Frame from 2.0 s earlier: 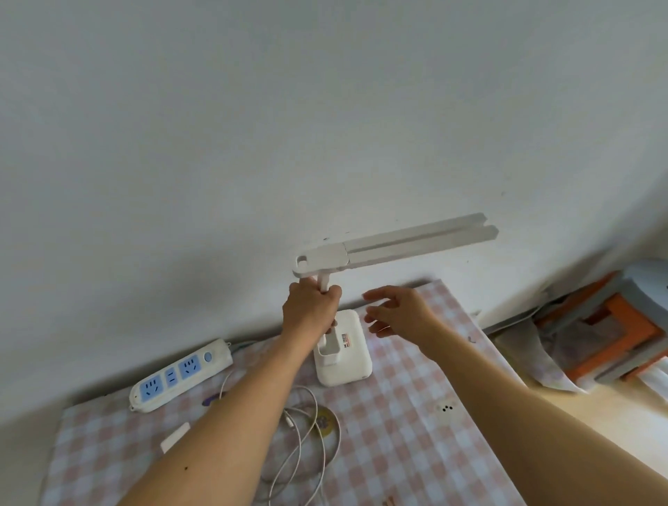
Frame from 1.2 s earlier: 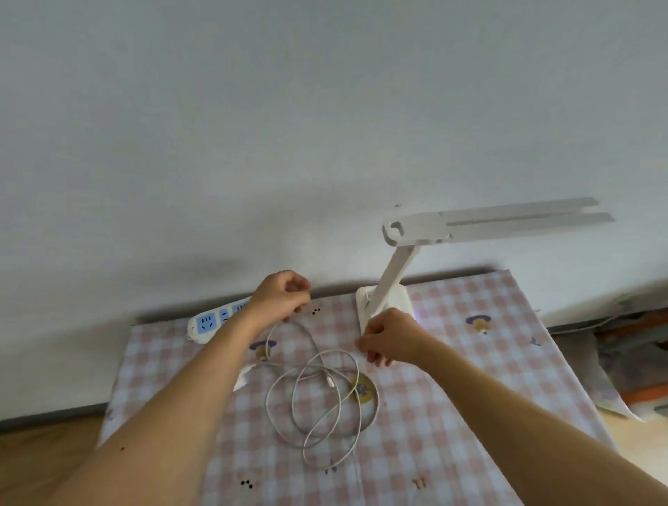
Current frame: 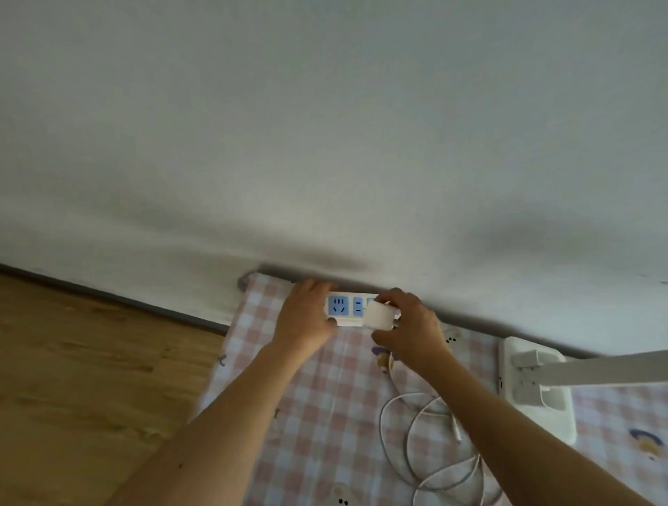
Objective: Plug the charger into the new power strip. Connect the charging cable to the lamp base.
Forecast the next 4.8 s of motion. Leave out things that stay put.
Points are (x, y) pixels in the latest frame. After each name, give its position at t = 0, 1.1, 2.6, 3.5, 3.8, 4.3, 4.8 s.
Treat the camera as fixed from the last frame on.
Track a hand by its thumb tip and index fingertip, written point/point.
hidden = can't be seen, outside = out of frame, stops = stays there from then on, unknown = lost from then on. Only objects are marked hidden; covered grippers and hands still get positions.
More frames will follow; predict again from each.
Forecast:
white charger plug: (379, 315) (362, 292) hidden (364, 301) stops
white charging cable: (430, 440) (428, 414) (425, 449) (433, 448) (433, 453) (412, 394) (429, 341)
left hand: (333, 316)/(333, 287) (358, 325)/(351, 292) (391, 295)/(399, 297) (380, 404)/(374, 377) (400, 418)/(383, 398) (446, 359)/(452, 363) (447, 304)/(444, 319)
right hand: (375, 335)/(375, 302) (358, 309)/(356, 285) (445, 404)/(452, 401) (542, 398)/(536, 408) (500, 411)/(497, 417) (460, 404)/(456, 353) (519, 390)/(517, 400)

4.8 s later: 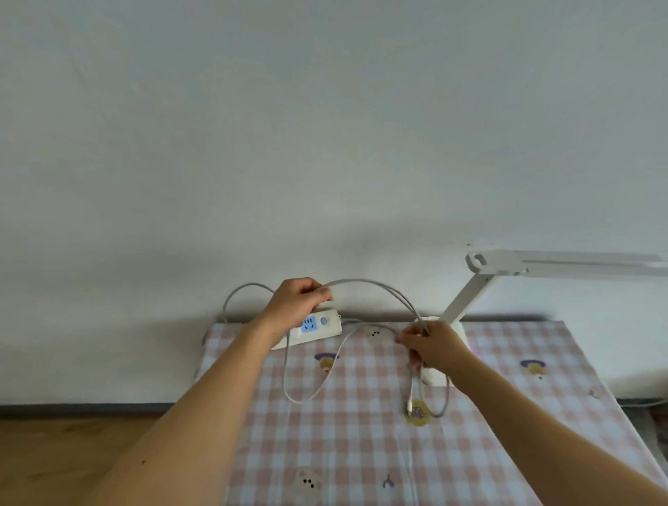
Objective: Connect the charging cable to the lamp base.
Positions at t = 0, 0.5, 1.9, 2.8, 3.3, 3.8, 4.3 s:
white charging cable: (350, 334) (336, 345) (351, 337) (348, 363) (337, 351) (338, 354) (329, 354)
left hand: (329, 291)/(330, 301) (309, 334)/(301, 345) (335, 356)/(323, 355) (318, 388)/(333, 363) (319, 359)/(301, 340) (339, 389)/(321, 349) (386, 355)/(383, 327)
right hand: (401, 340)/(401, 348) (376, 321)/(378, 323) (411, 390)/(415, 379) (369, 368)/(363, 330) (372, 356)/(362, 341) (374, 372)/(370, 341) (405, 349)/(404, 344)

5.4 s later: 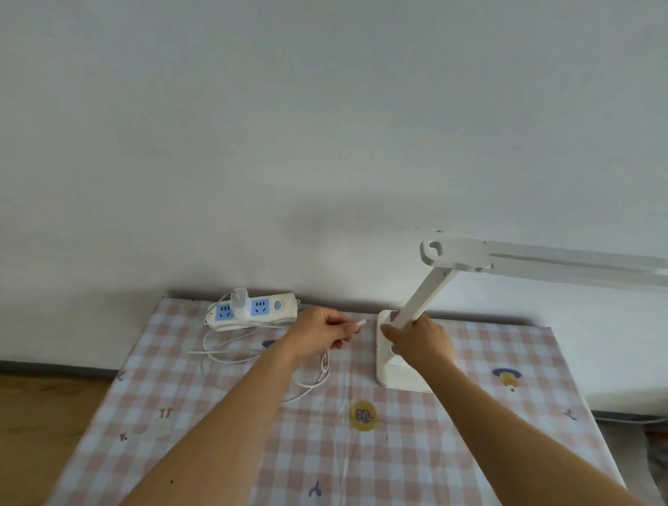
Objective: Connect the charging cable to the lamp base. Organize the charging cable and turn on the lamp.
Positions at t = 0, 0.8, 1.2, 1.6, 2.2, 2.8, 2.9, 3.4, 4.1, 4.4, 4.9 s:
white folding desk lamp: (422, 297) (477, 286) (480, 279) (480, 279) (470, 274) (449, 270) (448, 269) (446, 295) (431, 307) (431, 309) (425, 314)
white charging cable: (266, 353) (255, 352) (250, 353) (250, 355) (250, 353) (247, 353) (246, 352) (251, 353) (260, 358) (267, 364) (269, 360)
left hand: (359, 325)/(361, 330) (361, 323)/(361, 346) (365, 319)/(362, 344) (366, 318)/(365, 342) (366, 318)/(364, 343) (369, 318)/(367, 341) (370, 320)/(366, 343) (349, 315)/(346, 327) (319, 330)/(323, 330) (283, 335)/(286, 336) (253, 425)/(265, 345)
right hand: (387, 322)/(397, 326) (417, 316)/(413, 310) (416, 309)/(412, 303) (417, 307)/(414, 300) (412, 305)/(415, 304) (406, 302)/(409, 299) (406, 304)/(408, 302) (405, 325)/(409, 320) (398, 338)/(404, 340) (397, 338)/(407, 336) (412, 375)/(413, 378)

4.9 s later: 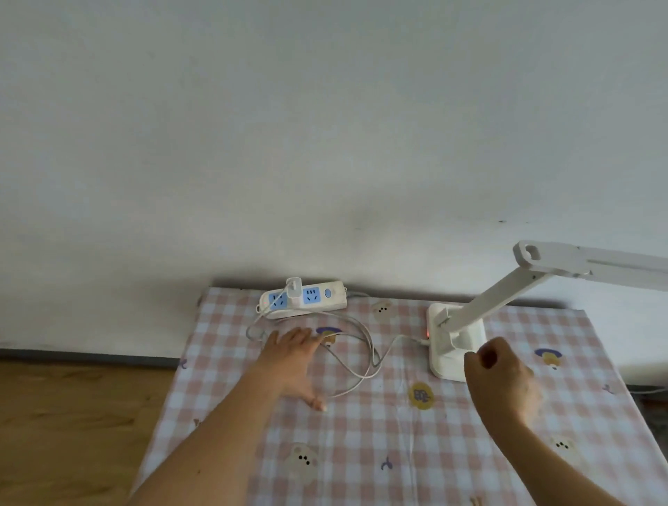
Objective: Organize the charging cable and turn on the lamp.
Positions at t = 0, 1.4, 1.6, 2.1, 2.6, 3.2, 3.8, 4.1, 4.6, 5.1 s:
white charging cable: (329, 346) (314, 336) (316, 334) (317, 327) (321, 324) (321, 319) (320, 321) (323, 326) (334, 326) (364, 334)
left hand: (322, 408)/(321, 332) (299, 354)/(290, 315) (295, 348)/(293, 319) (282, 335)/(285, 325) (297, 352)/(304, 325) (317, 337)/(298, 319) (312, 351)/(304, 313) (323, 366)/(307, 317) (348, 322)/(345, 300) (456, 323)/(444, 283)
right hand: (476, 359)/(480, 361) (343, 356)/(347, 309) (343, 356)/(349, 308) (350, 332)/(343, 325) (343, 328)/(342, 326) (343, 337)/(341, 306) (325, 327)/(329, 310) (355, 298)/(353, 298) (378, 307)/(376, 313) (500, 336)/(508, 354)

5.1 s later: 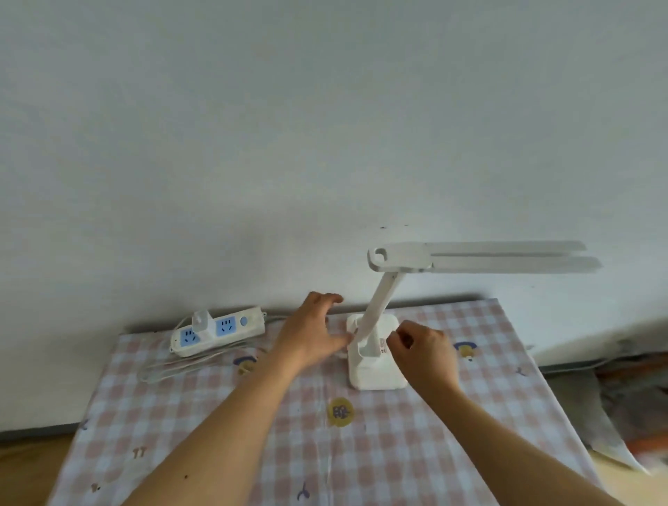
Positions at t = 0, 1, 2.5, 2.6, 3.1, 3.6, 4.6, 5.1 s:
white folding desk lamp: (377, 305) (382, 300) (375, 282) stops
left hand: (354, 331)/(344, 294) (409, 224)/(397, 260) (385, 285)/(371, 290) (384, 284)/(369, 290) (379, 299)/(371, 282) (357, 364)/(346, 337) (359, 368)/(360, 335) (360, 368)/(363, 335)
right hand: (398, 337)/(405, 354) (477, 252)/(459, 219) (415, 361)/(394, 336) (411, 369)/(390, 337) (406, 378)/(382, 333) (406, 383)/(378, 336) (392, 383)/(378, 333) (406, 387)/(378, 337)

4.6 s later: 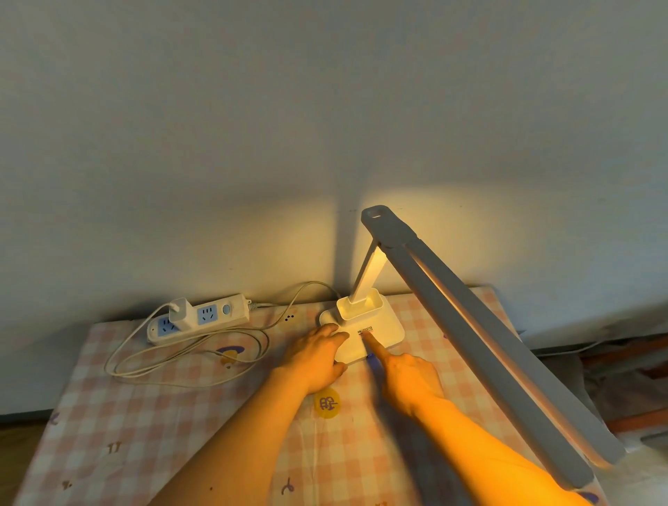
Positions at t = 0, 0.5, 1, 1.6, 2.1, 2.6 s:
left hand: (346, 360)/(348, 325) (348, 360)/(352, 325) (348, 360)/(349, 327) (345, 359)/(347, 327) (328, 337)/(325, 309) (352, 311)/(346, 300)
right hand: (380, 374)/(367, 323) (395, 379)/(367, 327) (393, 380)/(366, 328) (395, 376)/(370, 325) (379, 330)/(376, 290) (374, 323)/(374, 288)

